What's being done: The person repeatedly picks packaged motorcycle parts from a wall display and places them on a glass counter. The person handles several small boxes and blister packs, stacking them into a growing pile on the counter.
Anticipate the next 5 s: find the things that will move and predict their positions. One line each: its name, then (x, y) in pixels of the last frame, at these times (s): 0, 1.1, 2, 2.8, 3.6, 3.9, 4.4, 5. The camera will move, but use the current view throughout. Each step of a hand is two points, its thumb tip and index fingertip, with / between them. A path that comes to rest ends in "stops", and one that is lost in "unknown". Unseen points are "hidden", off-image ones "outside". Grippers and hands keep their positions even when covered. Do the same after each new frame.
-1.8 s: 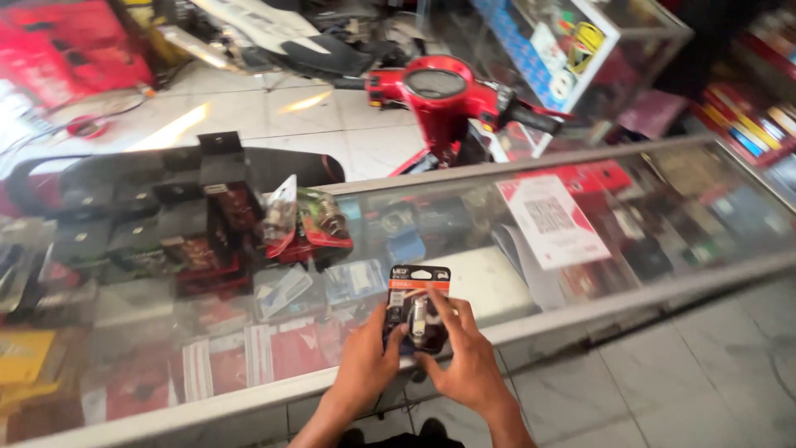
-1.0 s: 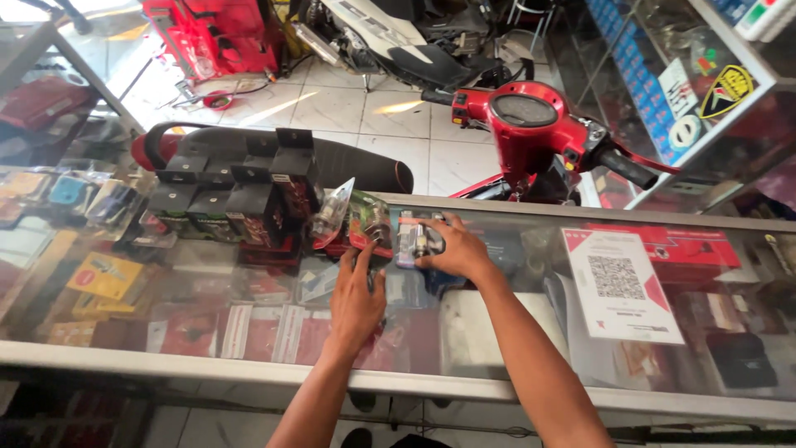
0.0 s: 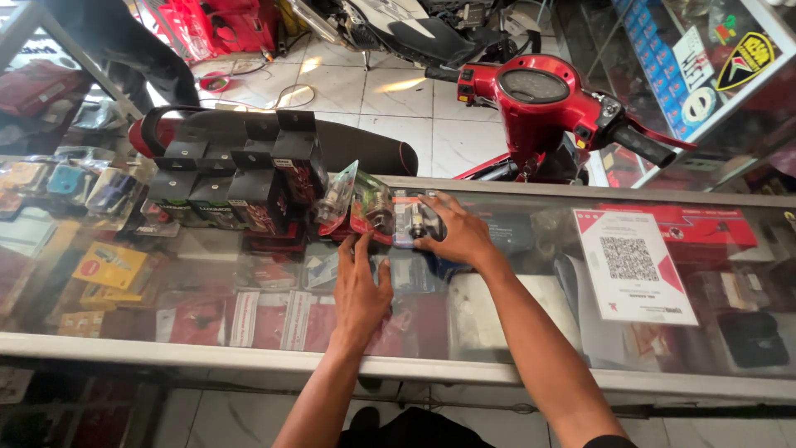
LED bulb blister pack with orange stripe: (417, 219) (394, 214) stops
left hand: (384, 262)/(367, 230) outside outside unknown
right hand: (417, 248)/(422, 196) outside unknown

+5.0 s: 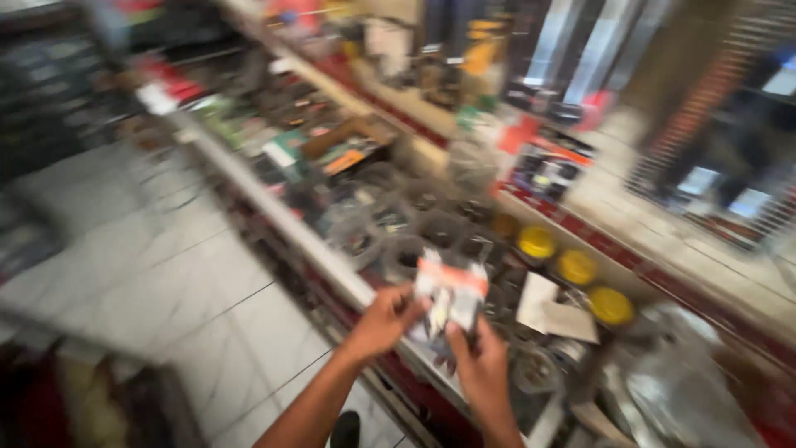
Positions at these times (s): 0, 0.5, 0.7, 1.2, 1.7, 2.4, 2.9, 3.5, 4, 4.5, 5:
LED bulb blister pack with orange stripe: (448, 299) (290, 399) outside outside hidden hidden hidden hidden hidden hidden hidden
left hand: (429, 302)/(437, 303) (288, 423)/(298, 421) outside outside outside unknown
right hand: (456, 325)/(451, 319) (312, 404)/(303, 407) outside outside unknown

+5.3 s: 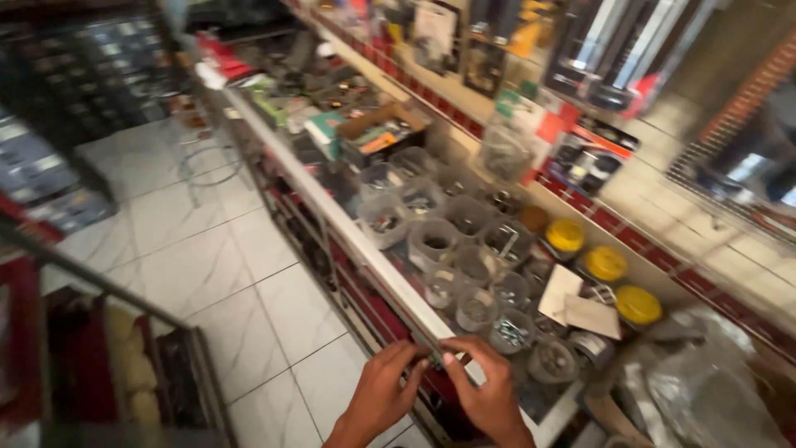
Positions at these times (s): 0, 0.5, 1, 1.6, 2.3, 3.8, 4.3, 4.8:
LED bulb blister pack with orange stripe: (591, 156) (591, 156) (597, 158) (581, 170) (568, 170) (452, 281) (303, 356) outside
left hand: (424, 365)/(424, 352) (528, 225)/(534, 205) (587, 137)/(592, 87) (591, 100)/(590, 96) (583, 110)/(588, 100) (439, 276)/(448, 281) (284, 375)/(298, 374) outside
right hand: (449, 354)/(445, 341) (569, 254)/(579, 240) (590, 177)/(622, 165) (581, 171)/(588, 172) (585, 150)/(589, 136) (472, 290)/(463, 282) (318, 351)/(308, 352) outside

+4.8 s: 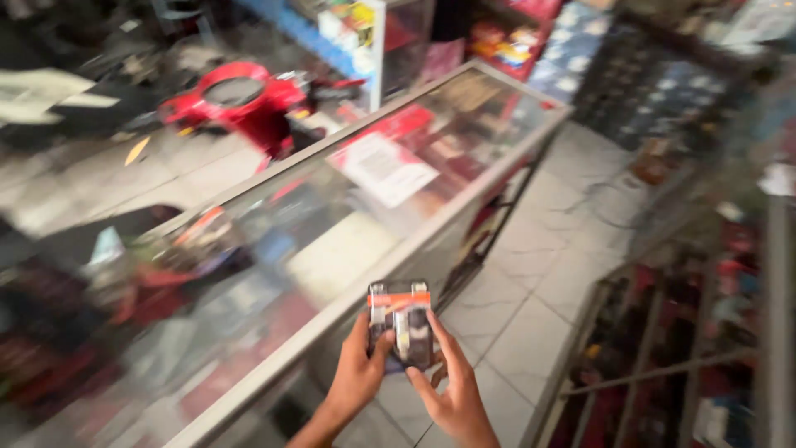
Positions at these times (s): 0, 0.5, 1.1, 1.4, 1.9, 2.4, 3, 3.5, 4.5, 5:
LED bulb blister pack with orange stripe: (399, 326) (273, 323) (238, 204) (214, 220) (214, 220) (214, 230) (211, 226) (214, 233) stops
left hand: (391, 335)/(386, 313) (269, 338)/(252, 307) (252, 271)/(223, 250) (239, 275)/(215, 258) (239, 276)/(216, 260) (244, 279)/(223, 263) (265, 279)/(238, 255) (266, 282)/(242, 260) (281, 290)/(276, 277) (392, 375)/(397, 365)
right hand: (414, 370)/(436, 315) (286, 366)/(269, 304) (254, 227)/(227, 189) (230, 235)/(200, 204) (245, 225)/(217, 198) (241, 229)/(219, 212) (234, 227)/(203, 215) (222, 245)/(194, 231) (293, 259)/(283, 241) (437, 380)/(437, 366)

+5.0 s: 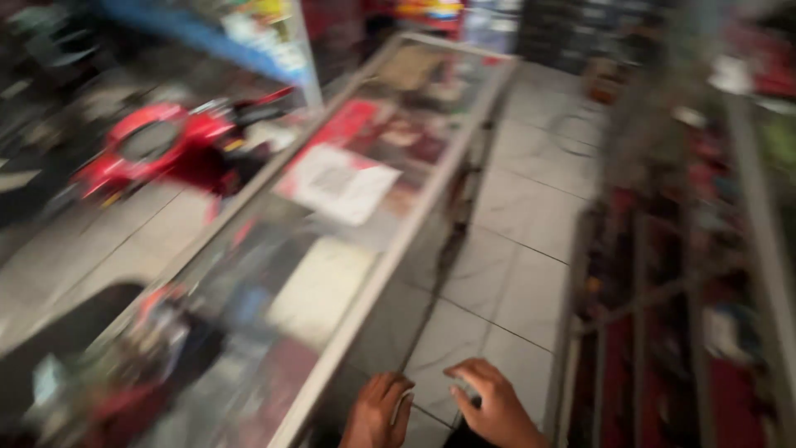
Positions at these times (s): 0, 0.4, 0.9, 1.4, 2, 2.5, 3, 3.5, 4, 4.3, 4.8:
clear parts pack with green-white-red header: hidden hidden outside outside outside outside outside outside (592, 298) (485, 285) (305, 300)
right hand: (454, 390)/(449, 374) (566, 405)/(563, 392) (750, 432)/(751, 421) outside outside outside outside (792, 379)/outside (605, 320)/(614, 277) (505, 307)/(509, 256) (341, 334)/(330, 252)

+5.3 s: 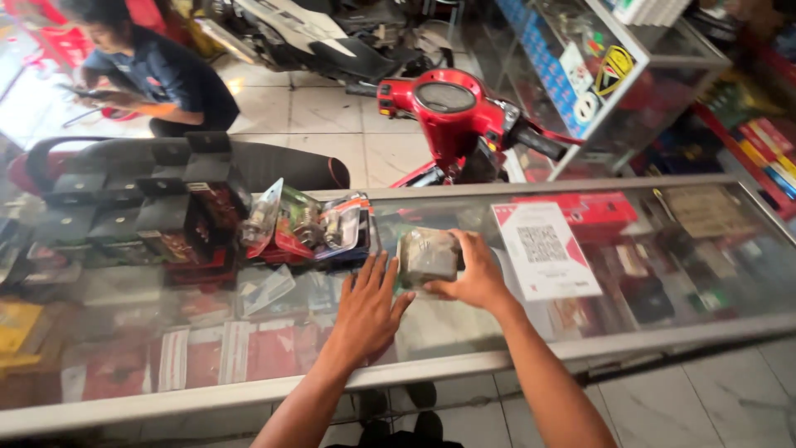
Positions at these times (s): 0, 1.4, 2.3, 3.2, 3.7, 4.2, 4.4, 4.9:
clear parts pack with green-white-red header: (430, 258) (417, 223) (417, 242) hidden hidden hidden hidden hidden
left hand: (410, 296)/(391, 259) (404, 289)/(386, 258) (495, 436)/(511, 419) outside unknown
right hand: (427, 289)/(448, 229) (419, 253)/(435, 186) outside/(540, 427) outside unknown

